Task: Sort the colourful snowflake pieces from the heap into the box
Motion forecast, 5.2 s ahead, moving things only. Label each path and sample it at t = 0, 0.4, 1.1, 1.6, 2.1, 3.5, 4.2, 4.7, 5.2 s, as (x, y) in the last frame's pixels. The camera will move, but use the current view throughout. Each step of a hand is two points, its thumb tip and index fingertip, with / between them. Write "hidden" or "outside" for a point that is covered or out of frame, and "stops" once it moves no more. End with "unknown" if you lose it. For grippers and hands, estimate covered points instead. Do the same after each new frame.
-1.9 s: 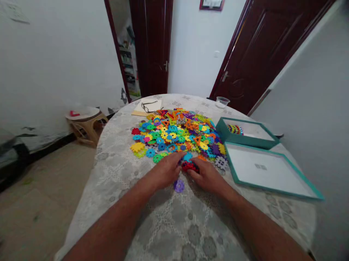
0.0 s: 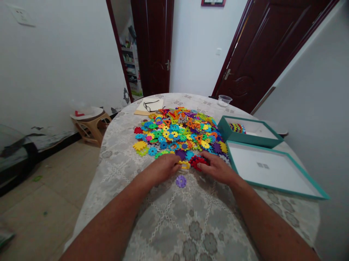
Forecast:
stack of red snowflake pieces: (198, 162) (200, 160) (193, 165) (191, 166) (192, 167) (245, 129) stops
left hand: (180, 166)/(180, 169) (183, 160)/(184, 164) (185, 165)/(187, 167) (181, 169)/(186, 161) (183, 169)/(185, 169) unknown
right hand: (198, 164)/(196, 163) (201, 163)/(196, 155) (193, 169)/(187, 157) (192, 170)/(187, 157) (193, 170)/(191, 167) (241, 124)/(243, 125) unknown

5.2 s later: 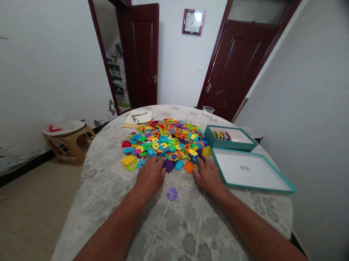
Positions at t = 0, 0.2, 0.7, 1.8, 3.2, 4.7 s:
yellow square piece: (207, 152) (207, 152) hidden (197, 167) (184, 182) (182, 182)
purple open-centred piece: hidden hidden (196, 171) (195, 180) (198, 167) (182, 178)
grey square grid piece: (210, 168) (210, 168) (210, 168) (210, 168) (210, 168) (191, 195)
left hand: (164, 169)/(165, 161) (167, 174)/(168, 167) (172, 177)/(174, 168) (178, 177)/(180, 168) (177, 182)/(185, 177) (177, 182)/(181, 180)
right hand: (195, 169)/(197, 158) (190, 173)/(188, 163) (199, 158)/(197, 150) (198, 160)/(194, 156) (206, 175)/(202, 175) (192, 196)/(188, 183)

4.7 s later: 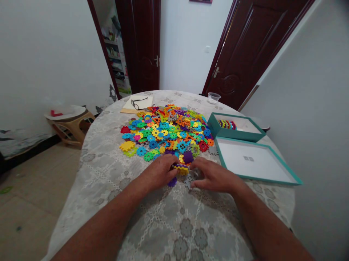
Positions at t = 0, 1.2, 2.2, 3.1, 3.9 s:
yellow square piece: (182, 170) (186, 176) (186, 177) (186, 177) (186, 171)
purple open-centred piece: (182, 166) (186, 173) (186, 175) (186, 174) (186, 169)
grey square grid piece: (190, 182) (186, 171) (187, 171) (187, 171) (191, 165)
small dark purple piece: (188, 157) (188, 157) (187, 169) (187, 168) (186, 165)
olive green snowflake piece: (195, 150) hidden hidden (190, 162) (187, 163)
left hand: (176, 169)/(180, 168) (181, 176)/(184, 172) (181, 176)/(186, 170) (183, 176)/(186, 169) (182, 174)/(188, 162)
right hand: (191, 184)/(188, 171) (196, 161)/(186, 153) (191, 163)/(186, 163) (193, 164)/(191, 165) (184, 175)/(182, 165)

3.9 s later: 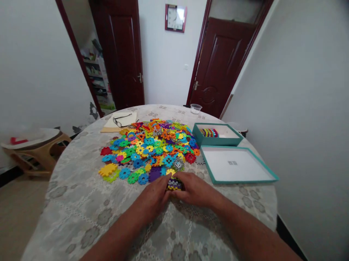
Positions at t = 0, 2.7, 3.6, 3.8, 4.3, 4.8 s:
blue square grid piece: (168, 162) (168, 162) (165, 171) (166, 173) (166, 176) (166, 173)
grey square piece: (178, 164) (178, 164) (181, 167) (183, 168) (188, 167) (183, 171)
left hand: (171, 192)/(177, 177) (166, 189)/(173, 181) (161, 182)/(163, 178) (161, 182)/(164, 177) (162, 184)/(166, 173) (160, 176)/(162, 174)
right hand: (173, 193)/(170, 183) (230, 118)/(227, 119) (179, 171)/(177, 163) (182, 170)/(179, 168) (184, 169)/(187, 171) (180, 174)/(180, 174)

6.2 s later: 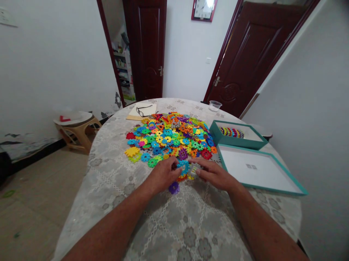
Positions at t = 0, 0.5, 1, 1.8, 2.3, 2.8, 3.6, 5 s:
blue square grid piece: (183, 167) (187, 171) (187, 174) (177, 157) (189, 169) (191, 166) (196, 164) hidden
grey square piece: (194, 170) (191, 177) (189, 178) (178, 162) (190, 173) (190, 170) (195, 167) hidden
olive green square grid piece: hidden (189, 162) (189, 162) (194, 168) (195, 166) (193, 163) hidden hidden
left hand: (180, 169)/(177, 171) (187, 177)/(181, 178) (185, 183)/(183, 178) (173, 163)/(174, 161) (183, 175)/(186, 172) (184, 171)/(187, 163) (186, 178)/(192, 161) unknown
right hand: (197, 171)/(189, 162) (193, 184)/(185, 165) (188, 186)/(185, 179) (196, 172)/(192, 162) (199, 169)/(193, 170) (193, 173)/(190, 168) (195, 170)/(190, 163) unknown

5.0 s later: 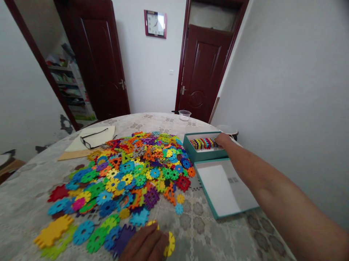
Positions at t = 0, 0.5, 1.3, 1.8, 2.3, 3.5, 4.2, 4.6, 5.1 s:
blue square grid piece: hidden (217, 142) (223, 156) stops
round yellow snowflake piece: (170, 244) (170, 244) (170, 244) (172, 239) (171, 234) (174, 243) (167, 256) (172, 253) (172, 243)
round yellow snowflake piece: (156, 229) (156, 229) (156, 229) (156, 229) (156, 229) (159, 235) hidden hidden outside

